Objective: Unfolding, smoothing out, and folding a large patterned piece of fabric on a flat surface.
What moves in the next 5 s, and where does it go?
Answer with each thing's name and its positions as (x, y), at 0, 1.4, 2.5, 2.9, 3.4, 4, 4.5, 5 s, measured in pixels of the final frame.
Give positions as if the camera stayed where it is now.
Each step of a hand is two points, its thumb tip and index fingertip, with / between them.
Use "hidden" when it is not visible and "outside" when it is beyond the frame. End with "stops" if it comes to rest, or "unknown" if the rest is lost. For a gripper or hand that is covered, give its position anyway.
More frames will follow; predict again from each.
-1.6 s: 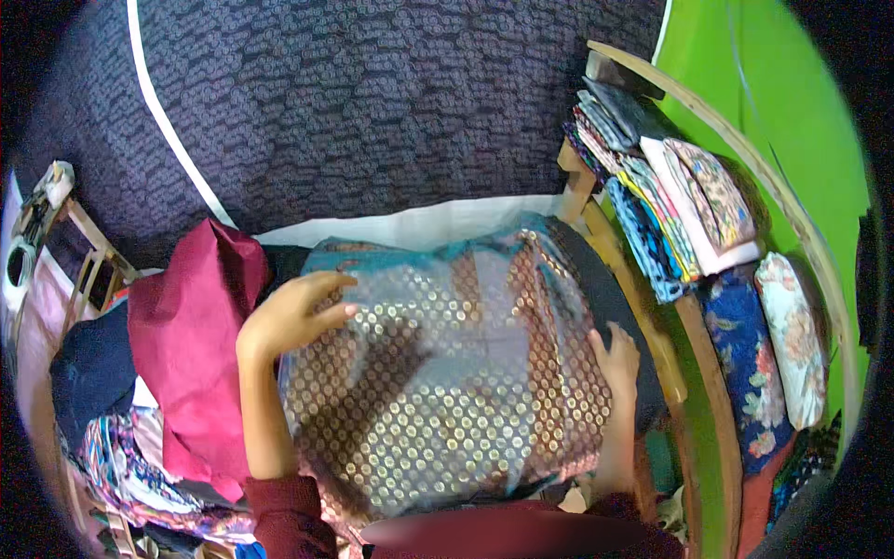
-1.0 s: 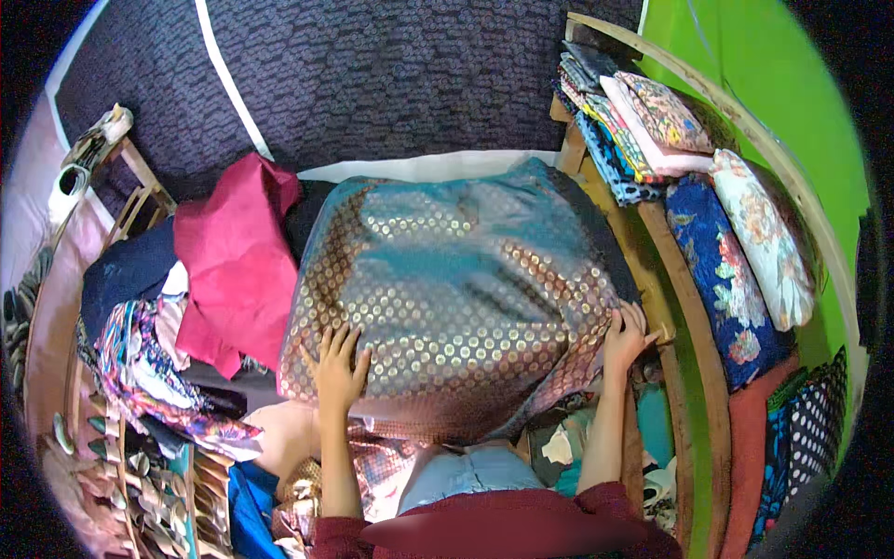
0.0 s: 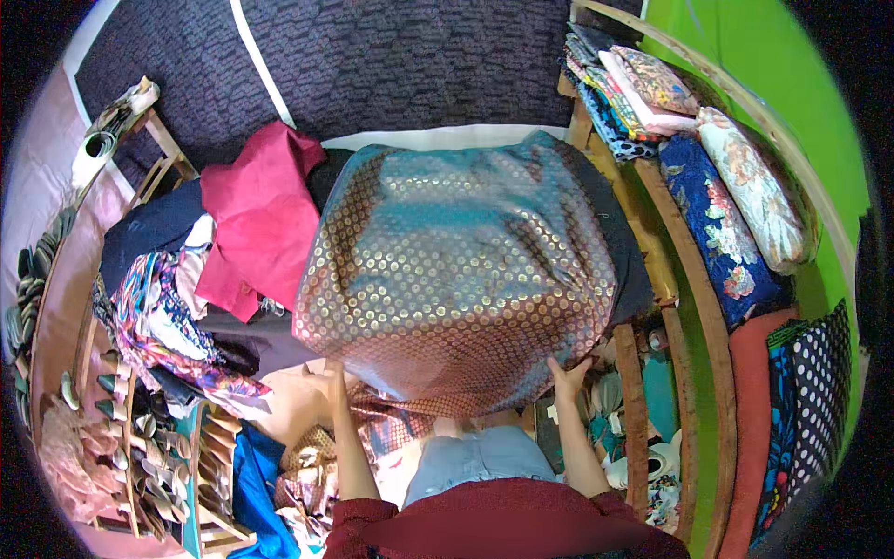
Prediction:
teal and brown fabric with gold dots: (455, 286) (463, 314) (454, 294) (467, 214) (472, 223) (476, 233) (467, 269) (474, 282)
left hand: (347, 359)/(319, 354) (370, 366)/(374, 365) (350, 205)/(345, 186) (390, 143)/(381, 129) (390, 174)/(386, 172) (368, 317)/(336, 298) (367, 351)/(326, 352) (406, 368)/(405, 364)
right hand: (553, 357)/(593, 354) (558, 403)/(568, 392) (630, 231)/(674, 202) (577, 148)/(582, 112) (556, 172)/(580, 148) (591, 266)/(599, 256) (540, 336)/(585, 331) (531, 359)/(542, 357)

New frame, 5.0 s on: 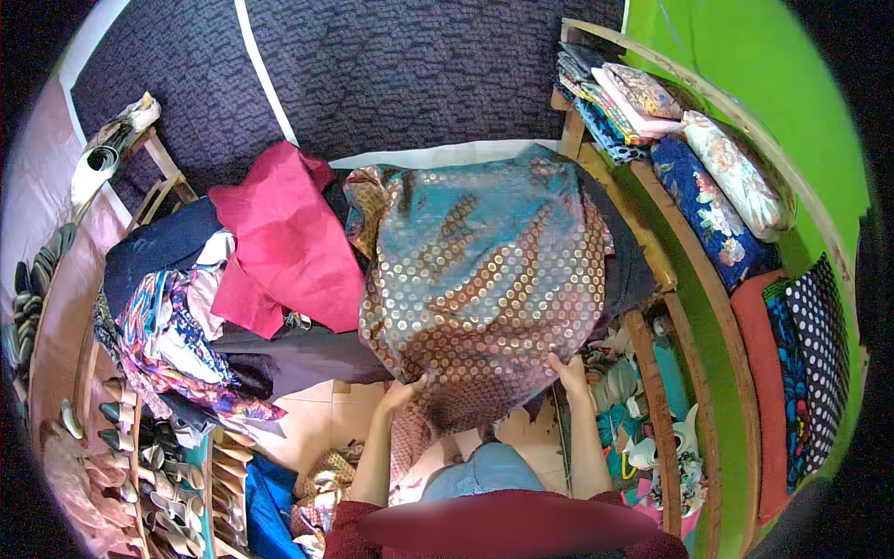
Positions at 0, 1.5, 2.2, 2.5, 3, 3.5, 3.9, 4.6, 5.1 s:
teal and brown fabric with gold dots: (481, 286) (464, 255) (465, 188) (459, 206) (455, 203) (459, 192) (455, 202) (466, 211) (471, 205)
left hand: (424, 377)/(421, 375) (396, 345)/(387, 342) (396, 127)/(383, 138) (399, 184)/(376, 183) (367, 175)/(342, 167) (399, 171)/(383, 150) (412, 189)/(398, 164) (407, 173)/(394, 179) (422, 184)/(414, 170)
right hand: (544, 352)/(552, 351) (523, 311)/(544, 312) (521, 128)/(525, 131) (495, 165)/(515, 157) (510, 161)/(517, 161) (495, 157)/(507, 133) (486, 173)/(488, 139) (510, 161)/(520, 162) (497, 189)/(492, 175)

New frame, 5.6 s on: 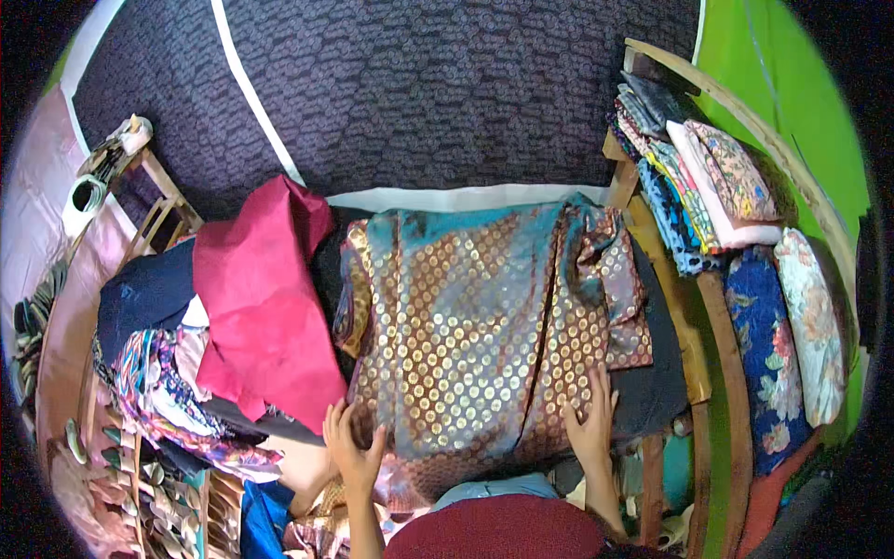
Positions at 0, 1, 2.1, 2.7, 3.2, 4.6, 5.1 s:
teal and brown fabric with gold dots: (486, 342) (469, 412) (487, 391) (488, 398) (476, 384) (471, 302) (485, 319)
left hand: (383, 432)/(352, 407) (388, 460)/(388, 443) (342, 352)/(341, 336) (349, 424)/(343, 409) (334, 269)/(343, 250) (351, 215)/(339, 223) (369, 240)/(348, 232)
right hand: (570, 403)/(595, 370) (567, 457)/(585, 442) (603, 422)/(638, 418) (620, 419)/(630, 412) (685, 295)/(691, 290) (611, 203)/(619, 202) (609, 233)/(631, 227)

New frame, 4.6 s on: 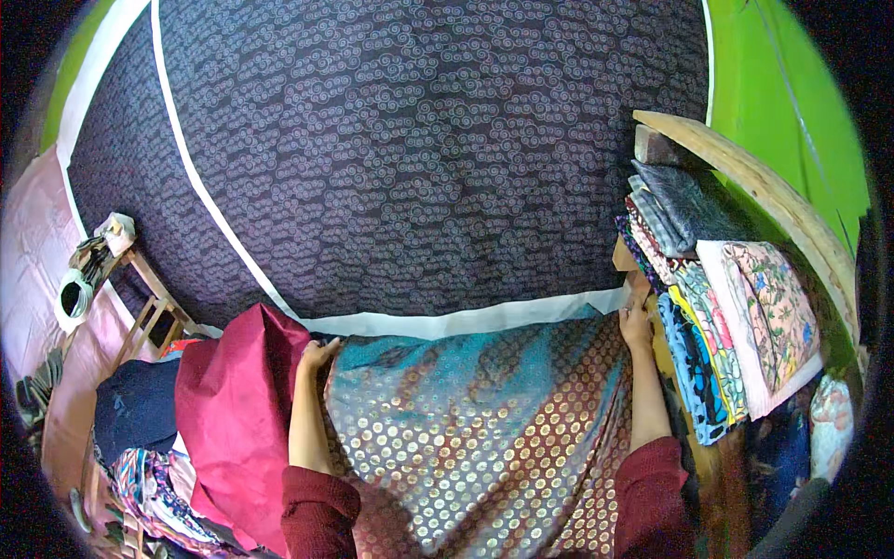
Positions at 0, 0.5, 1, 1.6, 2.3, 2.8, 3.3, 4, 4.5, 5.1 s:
teal and brown fabric with gold dots: (475, 436) (486, 461) (496, 458) (474, 449) (470, 446) (446, 447) (486, 442) (489, 427) (497, 428) (489, 461)
left hand: (348, 340)/(337, 345) (362, 379)/(341, 366) (361, 366)/(371, 362) (376, 389)/(358, 366) (377, 399)/(382, 392) (344, 422)/(340, 426) (360, 366)/(344, 366) (375, 349)/(356, 334) (375, 328)/(368, 332) (353, 373)/(339, 371)
right hand: (629, 309)/(638, 304) (628, 348)/(652, 336) (646, 340)/(648, 331) (426, 320)/(417, 301) (389, 289)/(391, 295) (369, 330)/(381, 324) (377, 335)/(374, 326) (458, 338)/(468, 343) (474, 332)/(480, 332) (552, 386)/(554, 364)

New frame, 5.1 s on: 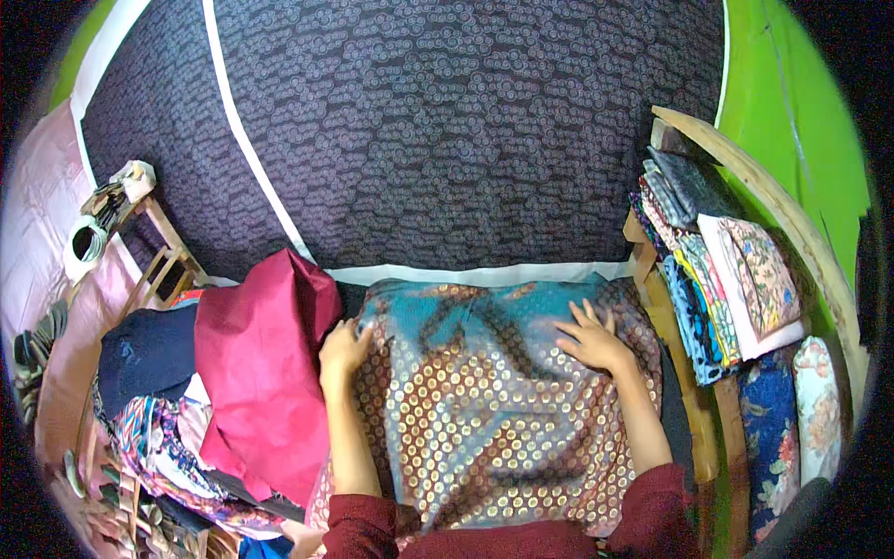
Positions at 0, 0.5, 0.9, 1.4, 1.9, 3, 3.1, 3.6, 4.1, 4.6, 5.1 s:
teal and brown fabric with gold dots: (500, 412) (503, 418) (510, 424) (493, 439) (495, 475) (491, 484) (477, 485) (484, 480) (482, 503) (485, 478) (485, 471)
left hand: (369, 324)/(351, 324) (362, 341)/(357, 341) (363, 355)/(339, 337) (383, 501)/(366, 478) (342, 518)/(318, 509) (340, 527)/(339, 527) (333, 531)/(332, 529) (348, 526)/(349, 524) (321, 514)/(322, 518) (344, 527)/(340, 516) (337, 525)/(336, 518)
right hand: (559, 342)/(560, 323) (608, 348)/(617, 325) (618, 353)/(627, 328) (577, 502)/(586, 471) (632, 517)/(647, 508) (554, 518)/(574, 509) (530, 521)/(558, 505) (584, 520)/(600, 518) (639, 524)/(650, 516) (577, 532)/(592, 515) (580, 532)/(579, 531)

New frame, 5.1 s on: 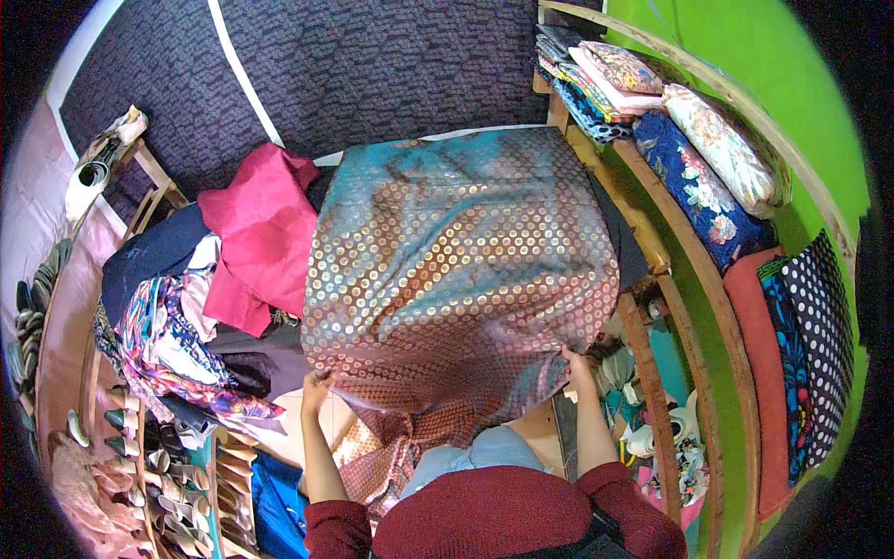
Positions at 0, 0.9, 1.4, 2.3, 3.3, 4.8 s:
teal and brown fabric with gold dots: (458, 286) (455, 282) (443, 282) (452, 284) (440, 285) (417, 301)
left hand: (334, 377)/(333, 371) (326, 381)/(324, 370) (327, 377)/(325, 365) (325, 371)/(323, 366) (356, 399)/(359, 376) (364, 453)/(359, 459)
right hand: (562, 348)/(563, 356) (535, 328)/(534, 331) (492, 332)/(503, 325) (544, 349)/(555, 343) (379, 369)/(338, 359) (414, 420)/(382, 416)

